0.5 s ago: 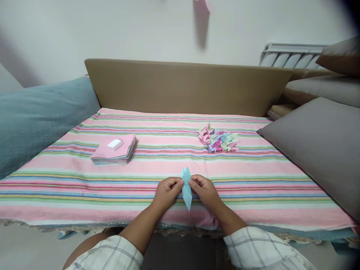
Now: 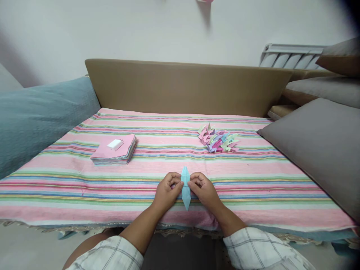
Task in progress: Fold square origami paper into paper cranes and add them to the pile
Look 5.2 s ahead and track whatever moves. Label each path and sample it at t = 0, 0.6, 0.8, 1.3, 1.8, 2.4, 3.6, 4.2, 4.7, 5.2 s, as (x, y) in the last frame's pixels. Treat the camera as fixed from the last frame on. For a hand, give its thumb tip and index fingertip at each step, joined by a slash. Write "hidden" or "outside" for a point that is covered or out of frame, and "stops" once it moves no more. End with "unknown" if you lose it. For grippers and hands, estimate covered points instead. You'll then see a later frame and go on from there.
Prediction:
light blue origami paper: (186, 188) (185, 189) (184, 189) (183, 188) (182, 193) (183, 193) (186, 185) (187, 181) (183, 184) (182, 184)
left hand: (184, 183)/(181, 177) (186, 184)/(178, 171) (186, 183)/(179, 172) (185, 183)/(182, 174) (186, 184)/(183, 188) unknown
right hand: (188, 182)/(190, 180) (186, 184)/(189, 180) (186, 184)/(188, 180) (182, 188)/(182, 192) (181, 191)/(182, 195) (180, 191)/(185, 197) (187, 178)/(188, 180) (188, 178)/(188, 178) (187, 182)/(182, 178) (189, 182)/(182, 177)

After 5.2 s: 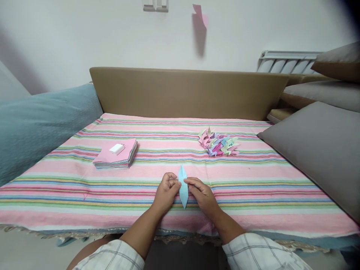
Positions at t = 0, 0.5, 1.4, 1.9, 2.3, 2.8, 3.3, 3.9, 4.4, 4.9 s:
light blue origami paper: (183, 188) (184, 188) (184, 185) (184, 179) (184, 180) (184, 179) (184, 180) (181, 181) (178, 185) (179, 189)
left hand: (182, 182)/(176, 179) (182, 182)/(181, 181) (186, 191)/(182, 181) (185, 186)/(182, 185) (184, 185)/(181, 186) (184, 185)/(178, 172) (187, 188)/(184, 186) (184, 183)/(182, 186) (183, 184)/(182, 190) (182, 183)/(185, 188)
right hand: (190, 186)/(183, 181) (189, 187)/(183, 181) (189, 186)/(185, 182) (188, 186)/(184, 183) (188, 185)/(187, 187) (187, 185)/(189, 189) (187, 186)/(187, 180) (185, 186)/(183, 187) (182, 191)/(183, 195) (178, 196)/(191, 203)

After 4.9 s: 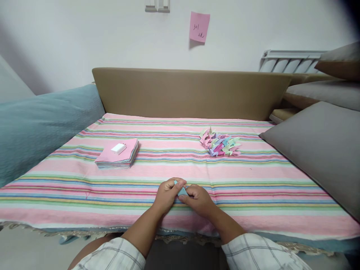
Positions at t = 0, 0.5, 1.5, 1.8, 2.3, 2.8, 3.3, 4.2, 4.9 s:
light blue origami paper: (181, 188) (182, 184) (186, 183) (185, 183) (187, 178) (186, 177) (183, 176) (185, 161) (191, 162)
left hand: (184, 182)/(187, 188) (188, 187)/(189, 186) (185, 185)/(183, 192) (184, 184)/(183, 191) (186, 186)/(184, 185) (185, 183)/(181, 183) (184, 182)/(181, 183) (185, 168)/(183, 169) outside
right hand: (179, 195)/(192, 203) (182, 191)/(185, 202) (183, 190)/(184, 198) (187, 185)/(186, 195) (189, 181)/(187, 191) (187, 181)/(186, 182) (186, 180)/(184, 181) (187, 166)/(186, 167) (191, 165)/(192, 167)

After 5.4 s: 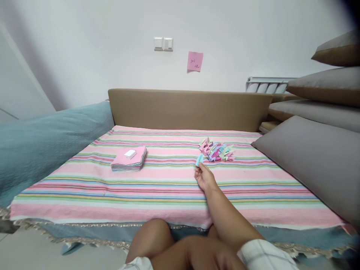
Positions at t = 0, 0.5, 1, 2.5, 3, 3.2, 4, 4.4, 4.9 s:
light blue origami paper: (199, 160) (190, 160) (188, 163) (190, 164) (190, 165) (190, 165) stops
left hand: (231, 259)/(234, 269) (187, 161)/(189, 162) (188, 164)/(187, 166) (190, 166)/(190, 166) (190, 167)/(190, 167) (189, 167)/(189, 167) (190, 167)/(189, 167) (191, 169)/(190, 169) (191, 169)/(189, 166)
right hand: (198, 162)/(199, 165) (191, 162)/(195, 163) (192, 166)/(192, 166) (190, 170)/(192, 168) (189, 171)/(193, 168) (190, 171)/(193, 168) (193, 169)/(192, 165) (193, 169)/(192, 166) (192, 169)/(191, 168)

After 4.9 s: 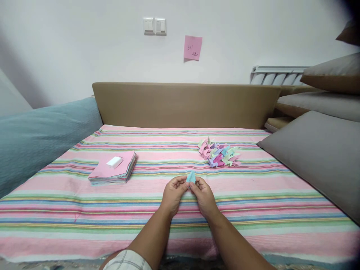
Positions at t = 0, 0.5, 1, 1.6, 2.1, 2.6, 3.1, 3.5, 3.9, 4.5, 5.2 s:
light blue origami paper: (191, 178) (191, 179) (191, 180) (191, 181) (189, 182) (189, 183) stops
left hand: (189, 183)/(187, 178) (188, 183)/(187, 180) (188, 182)/(186, 178) (189, 183)/(187, 179) (187, 182)/(187, 182) (187, 182)/(185, 181) (185, 182)/(185, 183) (184, 181)/(184, 185) (186, 183)/(187, 187) (185, 180)/(184, 184) (187, 181)/(188, 183)
right hand: (190, 183)/(189, 180) (191, 182)/(189, 180) (191, 183)/(189, 181) (190, 183)/(189, 184) (189, 185)/(188, 185) (188, 186)/(187, 187) (186, 187)/(186, 188) (186, 188)/(185, 188) (184, 188)/(185, 191) (186, 186)/(186, 187) (191, 183)/(189, 188)

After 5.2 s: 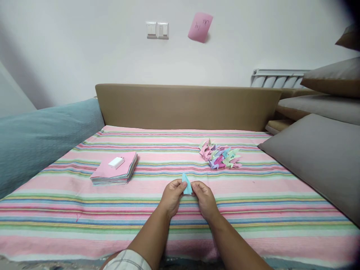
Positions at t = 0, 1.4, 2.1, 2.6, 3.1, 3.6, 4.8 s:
light blue origami paper: (187, 185) (192, 193) (191, 192) (189, 191) (188, 189) (186, 186) (193, 183)
left hand: (188, 182)/(188, 184) (194, 191)/(194, 195) (195, 191)/(193, 191) (192, 189)/(190, 190) (192, 188)/(190, 188) (189, 185)/(188, 187) (194, 190)/(191, 186)
right hand: (192, 185)/(190, 189) (196, 190)/(195, 184) (196, 190)/(194, 189) (195, 189)/(194, 187) (193, 189)/(192, 190) (187, 194)/(188, 194) (193, 186)/(194, 191)

